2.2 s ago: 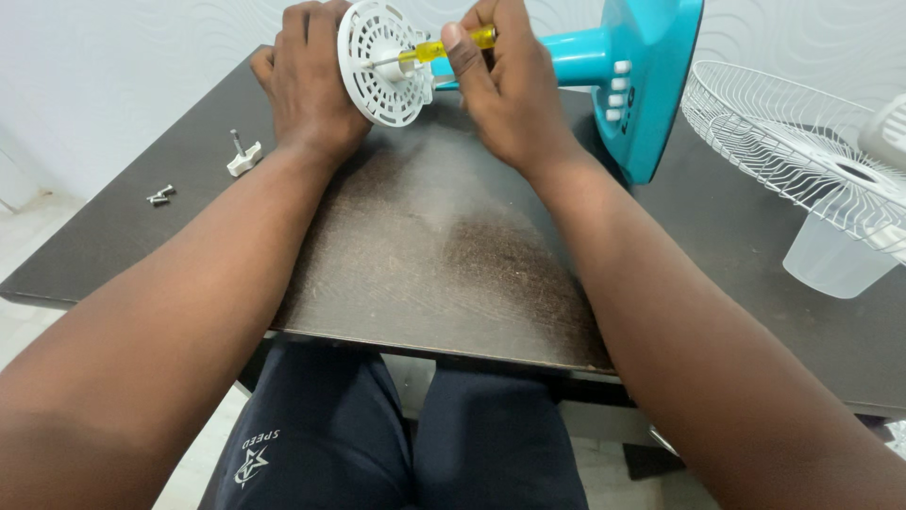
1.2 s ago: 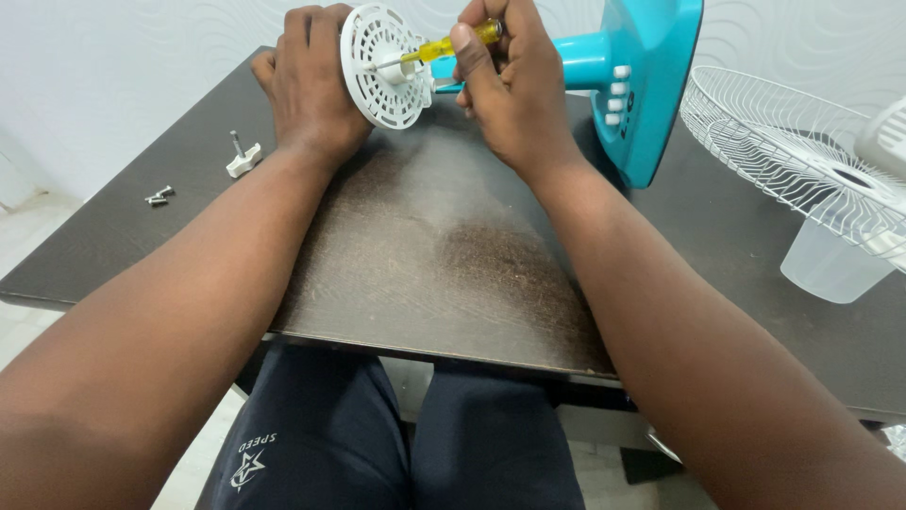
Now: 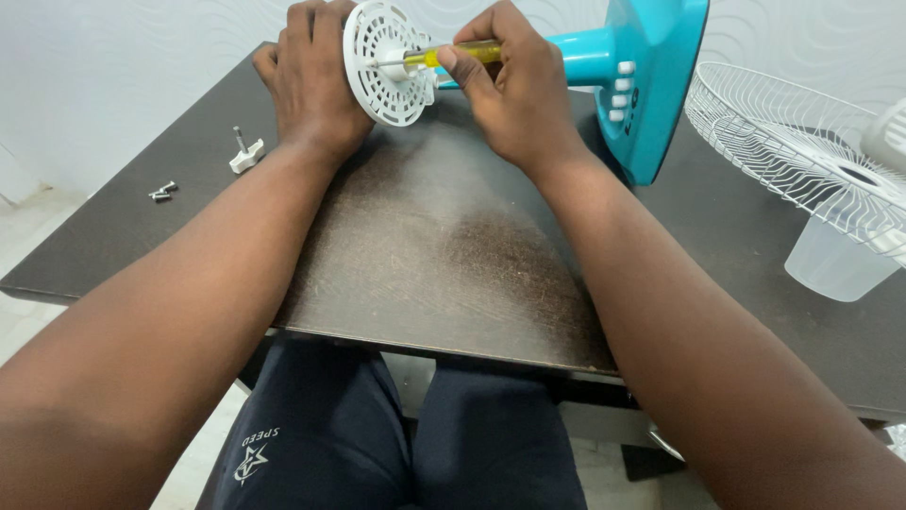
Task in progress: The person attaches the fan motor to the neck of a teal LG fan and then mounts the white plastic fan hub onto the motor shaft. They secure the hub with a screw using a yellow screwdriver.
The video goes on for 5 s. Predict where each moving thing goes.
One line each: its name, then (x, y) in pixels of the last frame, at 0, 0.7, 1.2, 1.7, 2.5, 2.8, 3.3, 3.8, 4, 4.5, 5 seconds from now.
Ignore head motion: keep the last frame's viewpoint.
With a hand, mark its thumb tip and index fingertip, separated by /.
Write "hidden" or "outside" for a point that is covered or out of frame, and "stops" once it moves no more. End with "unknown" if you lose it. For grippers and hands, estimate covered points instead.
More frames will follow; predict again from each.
yellow screwdriver: (437, 57) (436, 67) (441, 69) (440, 76) (440, 78) (445, 73) (440, 80) (436, 79) (439, 84) (444, 82) (447, 89)
left hand: (393, 78)/(350, 1) (395, 84)/(360, 11) (388, 81)/(362, 14) (399, 91)/(360, 15) (400, 81)/(370, 17) (395, 81)/(366, 13) (395, 87)/(360, 13) (395, 84)/(365, 16) stops
right hand: (438, 49)/(465, 51) (431, 56)/(467, 69) (434, 75)/(457, 62) (432, 84)/(463, 67) (431, 66)/(459, 85) (426, 79)/(456, 72) (426, 94)/(452, 72) (425, 73)/(439, 100) (420, 76)/(444, 94) (425, 85)/(443, 76) (417, 82)/(439, 83)

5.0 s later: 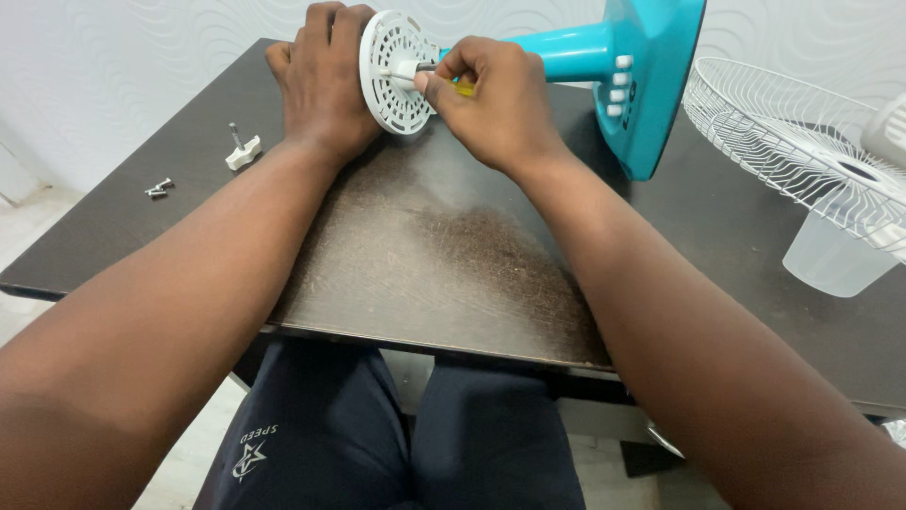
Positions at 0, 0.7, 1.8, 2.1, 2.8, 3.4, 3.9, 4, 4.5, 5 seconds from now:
yellow screwdriver: (447, 85) (439, 72) (437, 76) (440, 76) (440, 81) (438, 82) (436, 78) (431, 75) (445, 91) (444, 86)
left hand: (402, 84)/(368, 14) (405, 87)/(359, 5) (401, 85)/(363, 7) (399, 85)/(365, 3) (402, 97)/(367, 10) (397, 93)/(365, 12) (405, 108)/(364, 11) (406, 97)/(374, 16) stops
right hand: (417, 78)/(439, 79) (416, 77)/(436, 69) (427, 91)/(430, 59) (427, 93)/(432, 61) (425, 96)/(434, 68) (420, 98)/(430, 74) (419, 95)/(432, 75) (418, 91)/(431, 74) (411, 83)/(428, 76) (442, 97)/(451, 76)

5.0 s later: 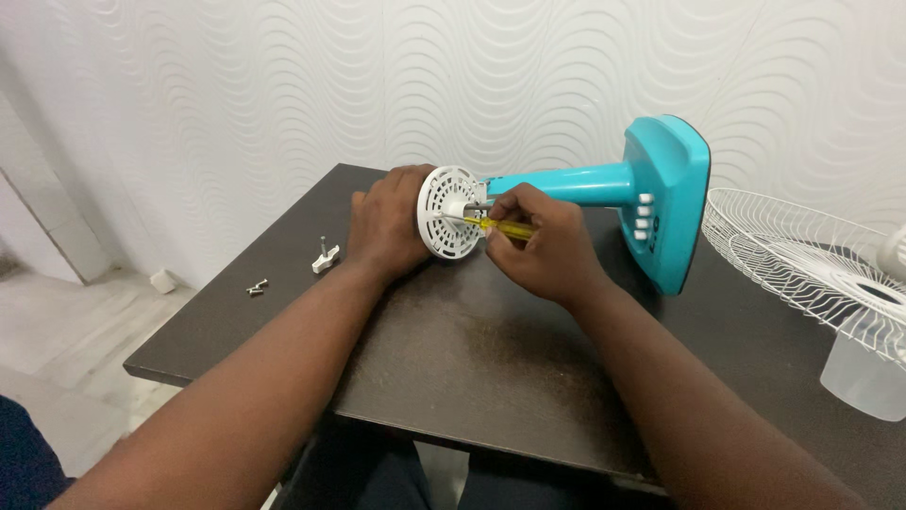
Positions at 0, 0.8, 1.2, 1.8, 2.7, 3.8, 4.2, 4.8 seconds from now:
yellow screwdriver: (491, 224) (494, 221) (494, 218) (495, 218) (491, 220) (488, 221) (548, 174) (532, 168)
right hand: (489, 231)/(497, 216) (484, 225)/(496, 214) (484, 223)/(492, 213) (485, 223)/(492, 213) (491, 233)/(490, 218) (470, 217)/(480, 218) (539, 171)/(540, 165) (479, 256)/(517, 172)

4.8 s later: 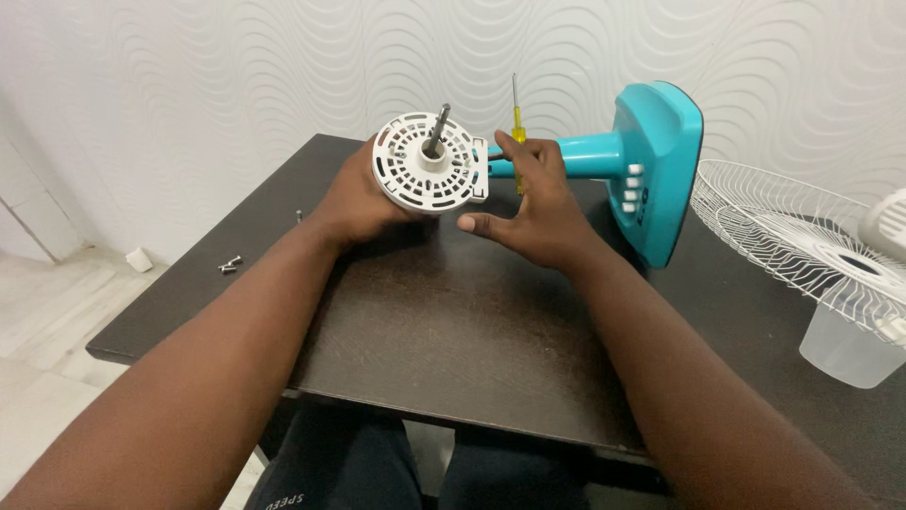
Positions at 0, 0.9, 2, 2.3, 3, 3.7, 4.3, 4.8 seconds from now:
fan motor with white round slotted cover: (428, 163) (429, 163) (433, 171) (430, 167) (431, 174) (431, 185) stops
yellow screwdriver: (518, 133) (514, 136) (519, 128) (518, 136) (504, 190) (491, 161) stops
left hand: (439, 211)/(428, 135) (433, 226)/(425, 150) (436, 228)/(430, 148) (434, 222)/(431, 145) (434, 218)/(426, 149) (433, 213)/(426, 156) (271, 253)/(243, 210) (253, 257)/(230, 255)
right hand: (462, 229)/(503, 138) (468, 214)/(493, 144) (457, 234)/(492, 140) (480, 210)/(497, 146) (480, 202)/(480, 178) (490, 195)/(475, 167) (487, 198)/(475, 174) (483, 199)/(479, 181)

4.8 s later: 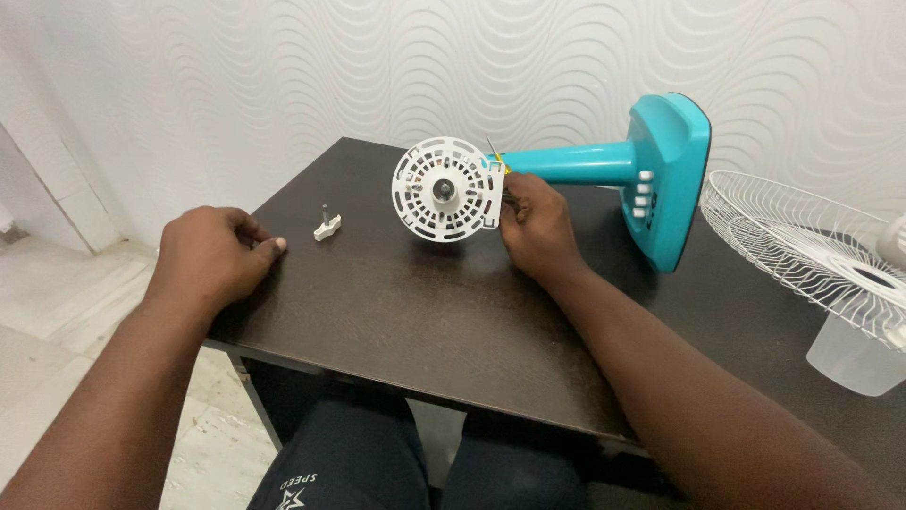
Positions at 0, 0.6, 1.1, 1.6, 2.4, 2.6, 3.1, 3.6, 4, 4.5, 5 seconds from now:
fan motor with white round slotted cover: (444, 190) (442, 189) (442, 189) (438, 198) (444, 200) (444, 196) (438, 190) (416, 165) (420, 171) (423, 170) (430, 167)
yellow screwdriver: (504, 167) (504, 168) (502, 168) (500, 171) (500, 171) (499, 170) (514, 179) (516, 213) (503, 228) hidden hidden
small metal screw: hidden hidden hidden (424, 272) (430, 253) stops
left hand: (280, 250)/(258, 247) (289, 234)/(275, 243) (330, 263)/(322, 257) (430, 265)/(384, 231) (439, 228)/(424, 143) (440, 227)/(428, 160) (447, 219)/(423, 156) (438, 186)/(390, 141) (437, 196)/(394, 143) (440, 194)/(400, 144) (445, 189)/(409, 142)
right hand: (498, 202)/(496, 185) (496, 201)/(492, 183) (497, 201)/(493, 182) (494, 204)/(490, 184) (497, 205)/(490, 184) (495, 204)/(491, 184) (493, 200)/(495, 167) (485, 225)/(495, 214) (476, 242)/(493, 231) (432, 267)/(434, 242) (428, 265)/(430, 255)

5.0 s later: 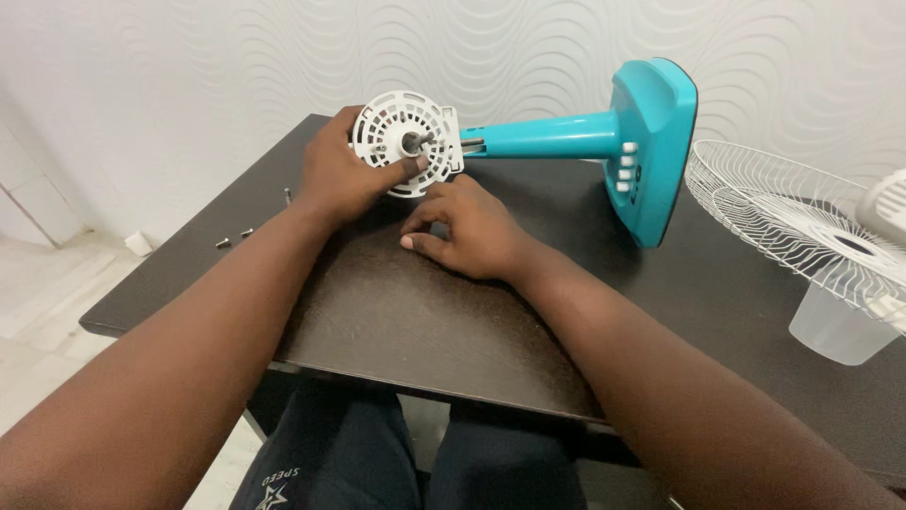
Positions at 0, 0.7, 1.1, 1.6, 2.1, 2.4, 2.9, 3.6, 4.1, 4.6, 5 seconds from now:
fan motor with white round slotted cover: (403, 144) (402, 145) (407, 150) (416, 157) stops
small metal screw: (403, 237) (440, 181) (444, 168) (454, 159) (450, 162) stops
left hand: (420, 166)/(380, 118) (421, 169)/(380, 118) (424, 175)/(391, 118) (431, 181)/(399, 124) (434, 185)/(408, 126) stops
right hand: (406, 247)/(408, 237) (444, 191)/(453, 189) (445, 175)/(450, 163) (453, 163)/(461, 156) (454, 165)/(457, 159) (454, 164)/(462, 158) (457, 170)/(455, 160) (453, 165)/(461, 158) (453, 165)/(457, 157) stops

